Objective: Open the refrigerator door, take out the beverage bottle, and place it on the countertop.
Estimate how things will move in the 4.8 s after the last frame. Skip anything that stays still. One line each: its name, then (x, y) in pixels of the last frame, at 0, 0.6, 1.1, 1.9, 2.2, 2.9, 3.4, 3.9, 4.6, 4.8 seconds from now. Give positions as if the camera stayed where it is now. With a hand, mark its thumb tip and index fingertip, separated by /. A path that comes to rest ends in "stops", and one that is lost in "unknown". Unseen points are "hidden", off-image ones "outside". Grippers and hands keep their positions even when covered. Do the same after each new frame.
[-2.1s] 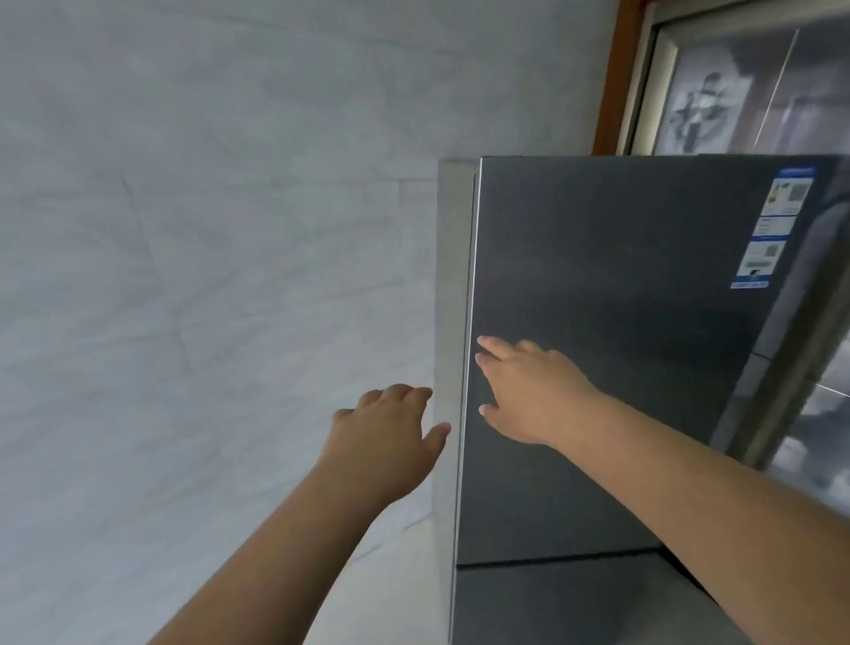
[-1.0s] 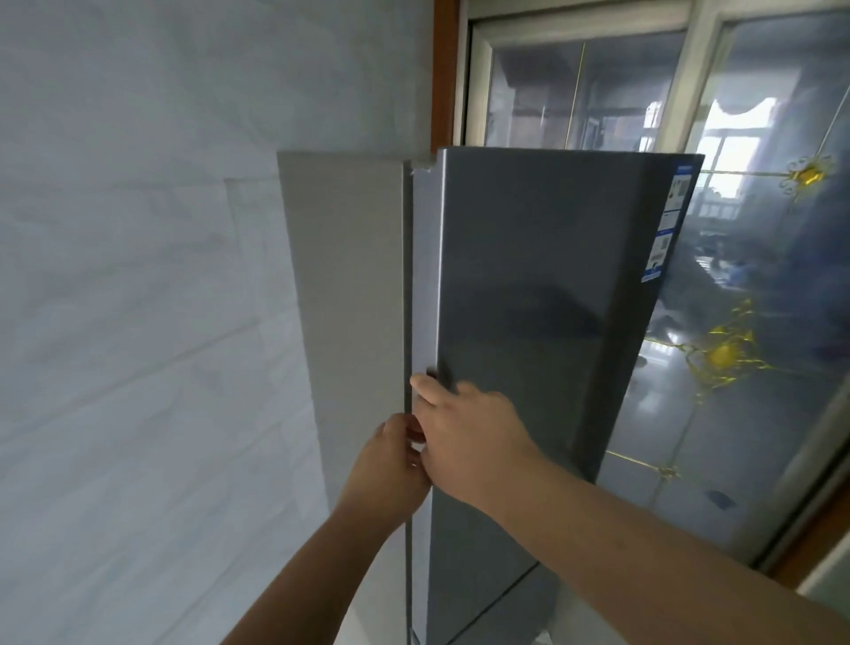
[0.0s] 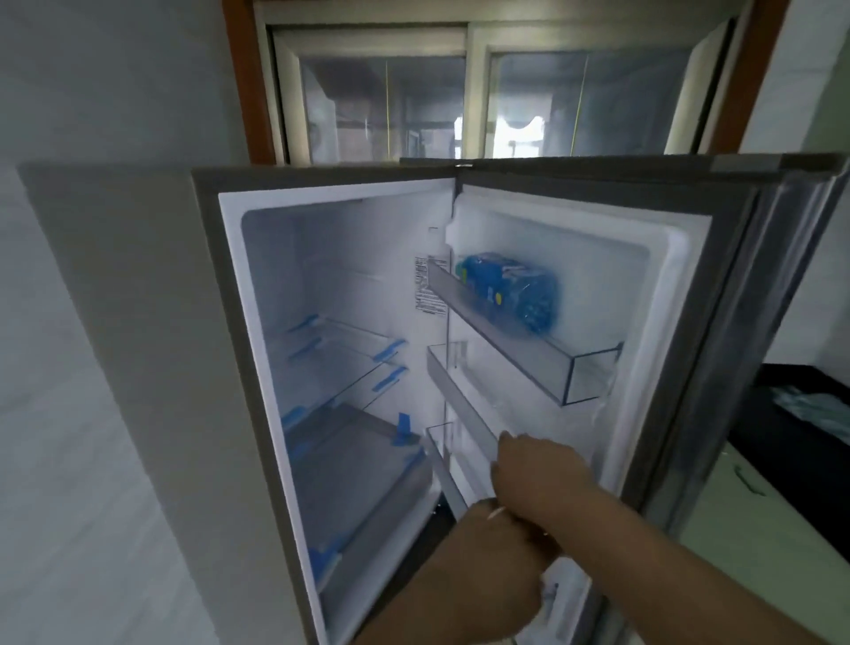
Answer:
dark grey upper refrigerator door: (564, 392) (579, 358) (579, 358) (579, 358) (579, 358) (579, 358) (579, 358) (579, 358) hidden hidden
blue plastic beverage bottle: (509, 291) (509, 291) (509, 291) (567, 318) (578, 303) (663, 284) (825, 417) outside hidden hidden
teal bottle cap: (461, 270) (461, 270) (461, 270) (502, 286) (506, 278) (667, 141) outside outside hidden hidden
left hand: (521, 611)/(549, 564) (596, 435)/(605, 384) (619, 391)/(618, 369) (543, 259)/(518, 285) (550, 257)/(526, 282) (635, 224)/(612, 170) (753, 358)/(738, 287) outside unknown
right hand: (505, 466)/(507, 443) (673, 446)/(638, 409) (667, 393)/(650, 389) (575, 271)/(597, 249) (579, 268)/(596, 231) (639, 260)/(674, 211) (750, 399)/(814, 359) outside unknown

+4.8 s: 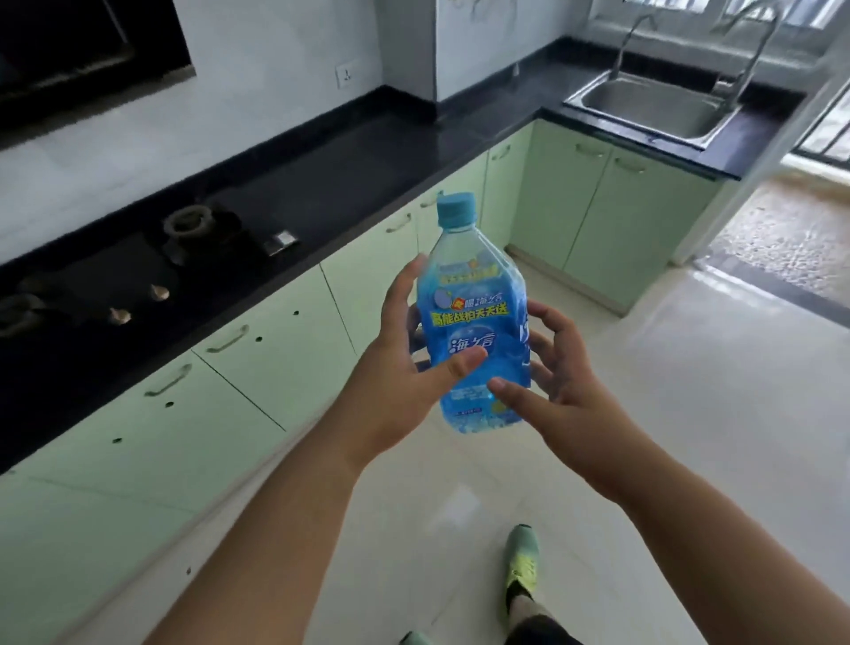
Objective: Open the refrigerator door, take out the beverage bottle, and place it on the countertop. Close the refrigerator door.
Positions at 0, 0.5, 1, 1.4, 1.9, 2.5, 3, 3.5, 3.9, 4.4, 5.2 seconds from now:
blue plastic beverage bottle: (474, 326) (577, 259) (546, 201) (508, 135) (450, 102) (394, 122) (374, 134) (368, 152) (369, 162) (369, 162) hidden
teal bottle cap: (456, 210) (605, 138) (554, 90) (498, 37) (437, 12) (373, 49) (370, 83) (358, 106) (357, 97) hidden hidden
left hand: (474, 352)/(425, 258) (605, 260)/(566, 179) (570, 181)/(533, 124) (514, 104)/(485, 69) (464, 68)/(430, 42) (411, 78)/(378, 59) (381, 105)/(357, 89) (368, 124)/(353, 114) (367, 118)/(334, 102) (324, 90)/(313, 100) (324, 255)/(291, 290)
right hand: (494, 383)/(520, 308) (618, 287)/(647, 224) (582, 206)/(597, 153) (529, 119)/(536, 83) (475, 80)/(472, 46) (420, 95)/(405, 70) (384, 101)/(371, 80) (373, 117)/(360, 102) (384, 104)/(365, 88) (339, 66)/(324, 66) (276, 200)/(231, 215)

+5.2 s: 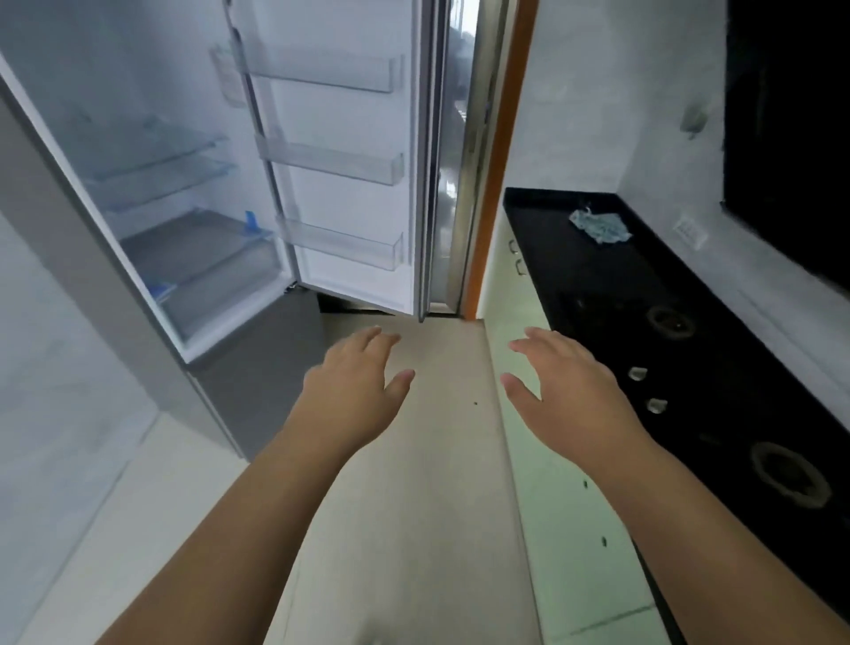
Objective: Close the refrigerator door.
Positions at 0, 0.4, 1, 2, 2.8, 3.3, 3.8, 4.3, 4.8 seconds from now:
dark grey upper refrigerator door: (335, 140) (335, 140) (335, 140) (349, 147) (225, 145) (201, 144) (197, 144) (268, 285) (268, 285)
left hand: (409, 365)/(395, 329) (356, 251)/(350, 226) (395, 167)/(386, 146) (324, 193)/(325, 197) (198, 161)/(173, 164) (88, 164)/(79, 166) (54, 160)/(47, 163) (73, 157)/(55, 152) (225, 194)/(230, 192)
right hand: (507, 370)/(513, 337) (411, 244)/(418, 220) (409, 143)/(413, 124) (355, 94)/(387, 47) (169, 112)/(154, 60) (111, 135)/(87, 97) (89, 133)/(66, 95) (91, 132)/(74, 97) (282, 182)/(285, 178)

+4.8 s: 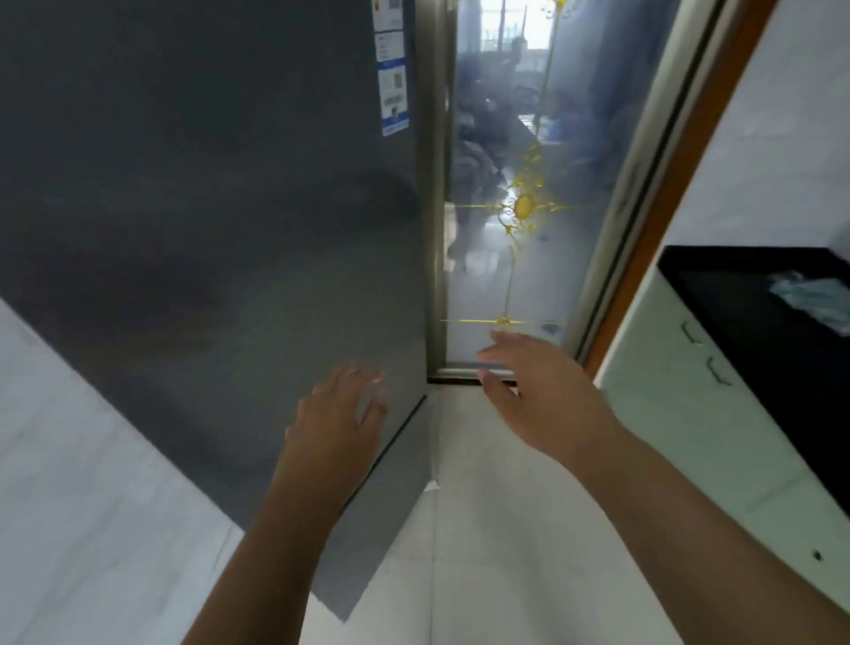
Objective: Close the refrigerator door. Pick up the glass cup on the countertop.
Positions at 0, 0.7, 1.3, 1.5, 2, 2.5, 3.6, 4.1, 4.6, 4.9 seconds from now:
small clear glass cup with handle: hidden (775, 272) (775, 272) (775, 272) (775, 272) (775, 272) (798, 286) (849, 253) outside outside
left hand: (378, 395)/(377, 379) (707, 412)/(711, 401) (663, 306)/(659, 301) (657, 272)/(658, 270) (700, 240)/(702, 244) (744, 246)/(748, 244) (789, 265)/(807, 262) (841, 228)/outside outside outside
right hand: (484, 374)/(477, 356) outside/(849, 460) (745, 328)/(744, 321) (729, 294)/(735, 290) (754, 264)/(770, 263) (787, 258)/(800, 260) (793, 263)/(817, 264) (844, 220)/outside outside outside

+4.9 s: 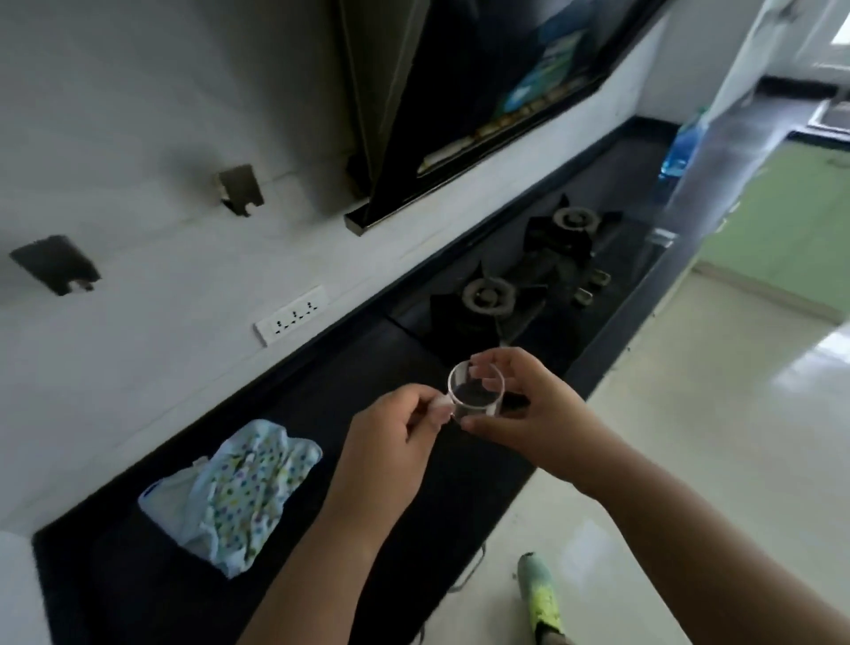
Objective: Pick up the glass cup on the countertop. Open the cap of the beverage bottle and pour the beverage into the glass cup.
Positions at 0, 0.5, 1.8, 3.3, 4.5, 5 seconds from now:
blue plastic beverage bottle: (683, 148) (683, 148) (683, 148) (683, 148) (682, 130) (674, 137)
teal bottle cap: (703, 112) (703, 112) (703, 112) (703, 112) (688, 101) (683, 108)
small clear glass cup with handle: (475, 390) (811, 392) outside (745, 121) (663, 153) (659, 158)
left hand: (449, 406)/(448, 410) (767, 383)/(760, 387) outside (738, 125)/(746, 130) (667, 153)/(670, 159) (669, 161)/(665, 165)
right hand: (460, 429)/(473, 364) (777, 410)/(809, 358) outside (752, 123)/(735, 111) (689, 98)/(690, 100) (692, 117)/(683, 107)

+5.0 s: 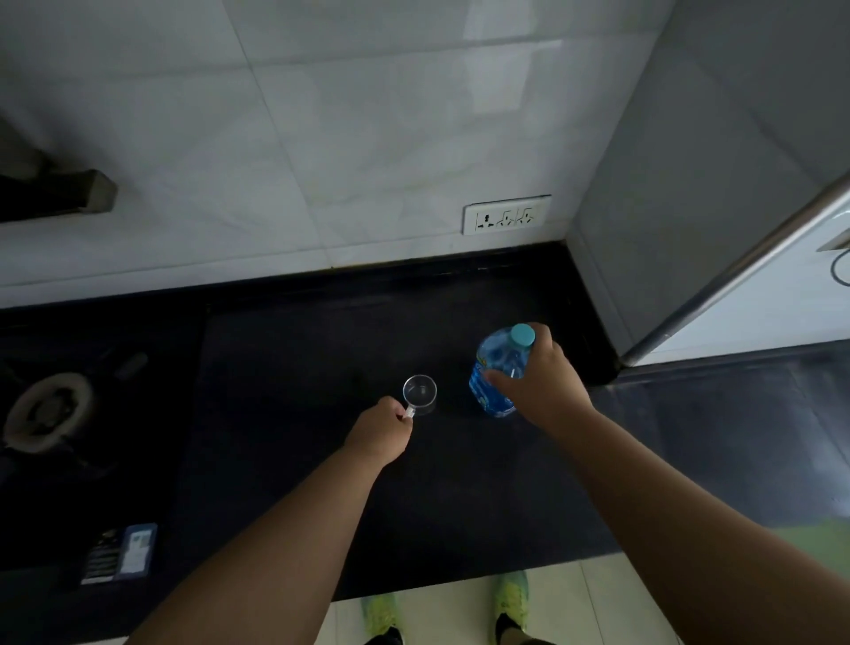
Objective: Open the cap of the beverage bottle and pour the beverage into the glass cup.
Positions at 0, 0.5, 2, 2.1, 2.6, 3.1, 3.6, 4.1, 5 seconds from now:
blue plastic beverage bottle: (501, 372) (499, 343) (442, 439) (451, 393) (451, 375) (471, 384) (466, 383) (484, 400) (476, 411)
teal bottle cap: (522, 335) (527, 264) hidden hidden hidden (403, 316) (409, 343) (341, 350) (370, 434)
left hand: (409, 417)/(404, 416) (489, 414)/(470, 295) (537, 200)/(475, 340) (396, 189)/(395, 280) (319, 121)/(345, 220) (427, 279)/(487, 262) (434, 298)/(402, 314) (372, 330)/(374, 340) (373, 437)/(372, 423)
right hand: (487, 375)/(525, 333) (493, 365)/(502, 287) (411, 540)/(437, 377) (391, 475)/(455, 339) (385, 456)/(449, 321) (418, 444)/(483, 327) (420, 437)/(480, 323) (468, 431)/(507, 364) (473, 431)/(504, 377)

